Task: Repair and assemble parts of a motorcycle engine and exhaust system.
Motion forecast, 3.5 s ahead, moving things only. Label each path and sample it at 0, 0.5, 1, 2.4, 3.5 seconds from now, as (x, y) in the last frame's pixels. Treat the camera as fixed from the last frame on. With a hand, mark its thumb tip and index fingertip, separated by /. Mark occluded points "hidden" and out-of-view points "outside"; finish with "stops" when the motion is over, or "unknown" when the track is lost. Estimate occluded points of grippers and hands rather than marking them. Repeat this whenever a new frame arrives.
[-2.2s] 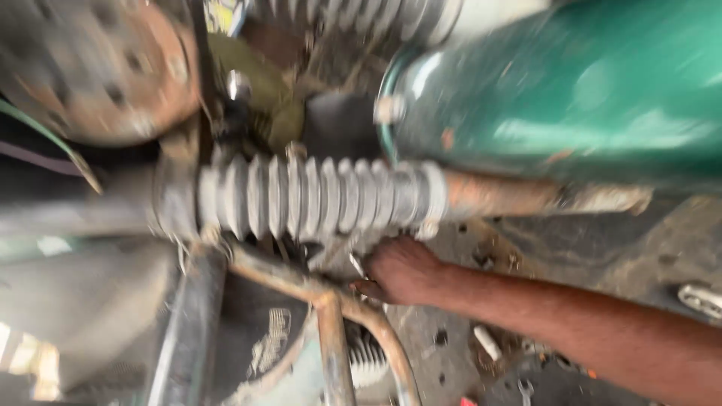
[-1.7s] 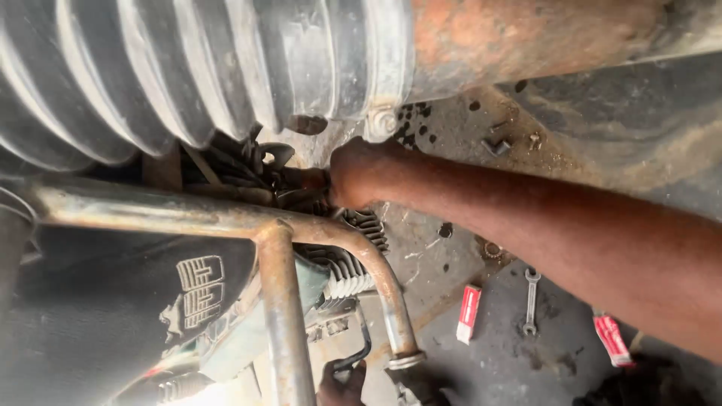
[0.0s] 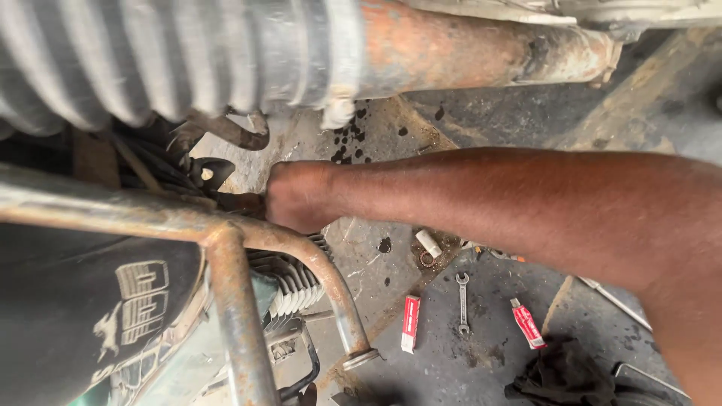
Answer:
chrome socket wrench: hidden (293, 196) (317, 201) (322, 222) (335, 210)
right hand: (285, 224)/(299, 212) (310, 198)/(326, 178) (330, 198)/(341, 185) (273, 172)/(297, 189) (333, 184)/(368, 206)

